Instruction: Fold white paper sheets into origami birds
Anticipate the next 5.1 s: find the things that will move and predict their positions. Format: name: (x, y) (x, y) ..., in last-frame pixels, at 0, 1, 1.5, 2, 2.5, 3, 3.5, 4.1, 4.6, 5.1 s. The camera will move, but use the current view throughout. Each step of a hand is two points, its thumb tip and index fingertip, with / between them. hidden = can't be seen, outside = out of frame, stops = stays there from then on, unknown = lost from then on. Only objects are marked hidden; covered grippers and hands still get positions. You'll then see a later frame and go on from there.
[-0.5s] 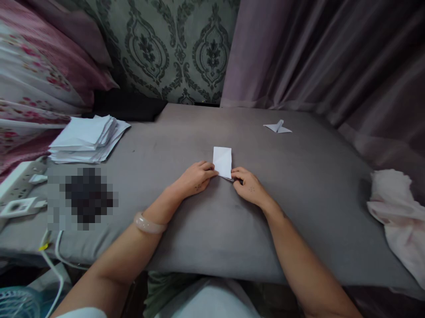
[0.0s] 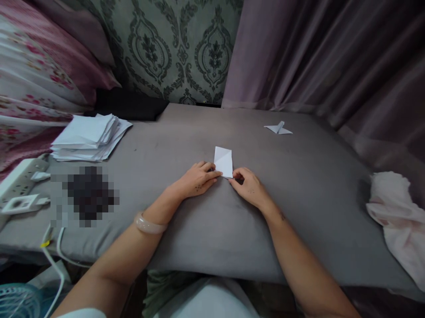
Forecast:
partly folded white paper sheet: (224, 162) (224, 160) (224, 159) (223, 161) (224, 163) (223, 161) (224, 163) (223, 162) (216, 159) (214, 164)
left hand: (215, 180)/(223, 175) (224, 176)/(220, 174) (223, 175)/(218, 176) (216, 174)/(219, 175) (211, 177)/(227, 177) (209, 176)/(219, 175) (208, 177)/(215, 176) (209, 178)/(215, 178) (214, 171)/(220, 158) (220, 180)/(216, 181)
right hand: (232, 179)/(232, 180) (230, 175)/(226, 176) (226, 176)/(225, 175) (230, 180)/(224, 180) (238, 178)/(230, 173) (232, 183)/(222, 173) (239, 178)/(234, 171) (229, 173)/(233, 162) (233, 174)/(222, 166) (231, 179)/(227, 176)

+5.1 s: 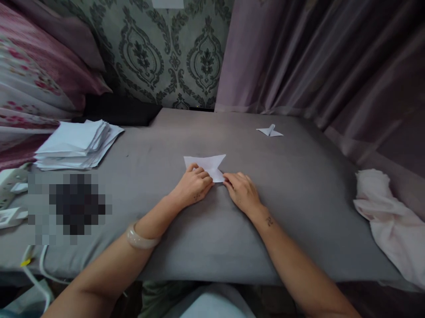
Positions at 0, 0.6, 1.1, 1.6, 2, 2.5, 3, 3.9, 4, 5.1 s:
partly folded white paper sheet: (209, 168) (209, 164) (207, 164) (207, 163) (211, 163) (208, 162) (208, 162) (213, 162) (213, 162) (219, 158)
left hand: (214, 183)/(211, 185) (214, 177)/(210, 178) (207, 177)/(205, 172) (198, 175)/(199, 175) (205, 169)/(211, 161) (208, 175)/(206, 175) (204, 168)/(201, 172) (206, 174)/(214, 176) (205, 174)/(214, 177) (215, 175)/(209, 165)
right hand: (226, 182)/(221, 179) (234, 176)/(231, 170) (226, 186)/(217, 181) (228, 188)/(216, 175) (229, 189)/(215, 172) (225, 188)/(215, 178) (218, 187)/(211, 179) (217, 189)/(210, 180) (218, 189)/(211, 181) (229, 170)/(231, 167)

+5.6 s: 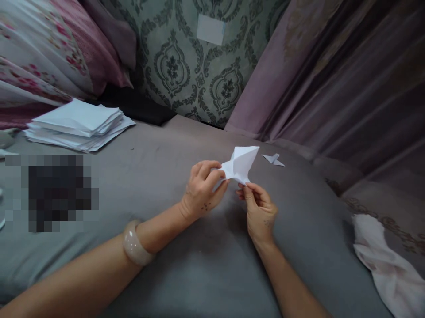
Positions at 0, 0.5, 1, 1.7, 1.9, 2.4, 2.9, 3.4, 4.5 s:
partly folded white paper sheet: (240, 165) (241, 166) (245, 173) (247, 178) (251, 179) (239, 176) (236, 167) (234, 168) (231, 169)
left hand: (226, 180)/(224, 178) (224, 181)/(225, 183) (229, 193)/(235, 194) (231, 191)/(234, 192) (232, 190)/(236, 191) (226, 177)/(223, 182) (225, 174)/(222, 177) (224, 179)/(220, 181) (239, 194)/(232, 189)
right hand: (246, 188)/(246, 185) (242, 193)/(241, 188) (240, 195)/(240, 190) (238, 196)/(235, 190) (237, 196)/(234, 188) (247, 193)/(243, 186) (243, 183)/(231, 195) (241, 186)/(236, 193) (234, 191)/(241, 192)

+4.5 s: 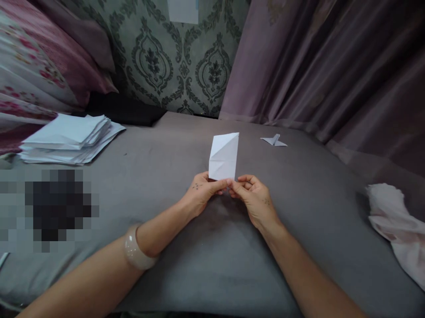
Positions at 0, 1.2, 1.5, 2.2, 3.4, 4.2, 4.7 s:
partly folded white paper sheet: (224, 158) (224, 160) (223, 159) (223, 166) (216, 178) (216, 176) (219, 172)
left hand: (235, 182)/(228, 179) (232, 184)/(228, 184) (225, 185)/(222, 188) (210, 184)/(212, 181) (198, 182)/(208, 163) (194, 185)/(210, 187) (213, 189)/(215, 193)
right hand: (230, 180)/(239, 180) (233, 181)/(242, 181) (233, 182)/(242, 182) (238, 181)/(236, 180) (237, 191)/(230, 192) stops

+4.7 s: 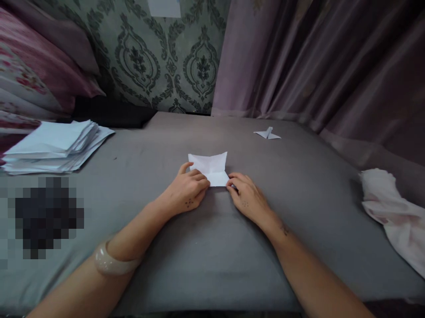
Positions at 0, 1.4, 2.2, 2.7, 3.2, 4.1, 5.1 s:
partly folded white paper sheet: (211, 170) (214, 169) (219, 168) (222, 169) (223, 170) (220, 168) (214, 168)
left hand: (206, 187)/(209, 190) (199, 176)/(200, 169) (210, 174)/(212, 171) (209, 182)/(220, 184) (215, 187)/(223, 187) (210, 189)/(219, 189) (213, 186)/(209, 187)
right hand: (230, 187)/(226, 189) (234, 186)/(226, 190) (233, 187)/(220, 184) (237, 188)/(226, 187) (237, 180)/(237, 182) (230, 181)/(232, 175) (231, 184)/(228, 186)

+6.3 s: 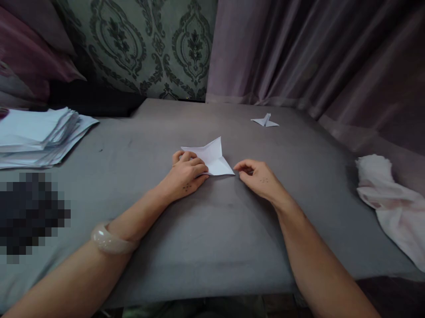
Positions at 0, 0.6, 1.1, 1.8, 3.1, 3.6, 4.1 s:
left hand: (208, 175)/(208, 175) (210, 168)/(205, 172) (202, 172)/(204, 156) (205, 171)/(207, 166) (199, 168)/(205, 166) (207, 171)/(215, 172) (206, 170)/(210, 171)
right hand: (240, 173)/(233, 170) (231, 171)/(233, 174) (229, 176)/(217, 177) (228, 180)/(214, 174) stops

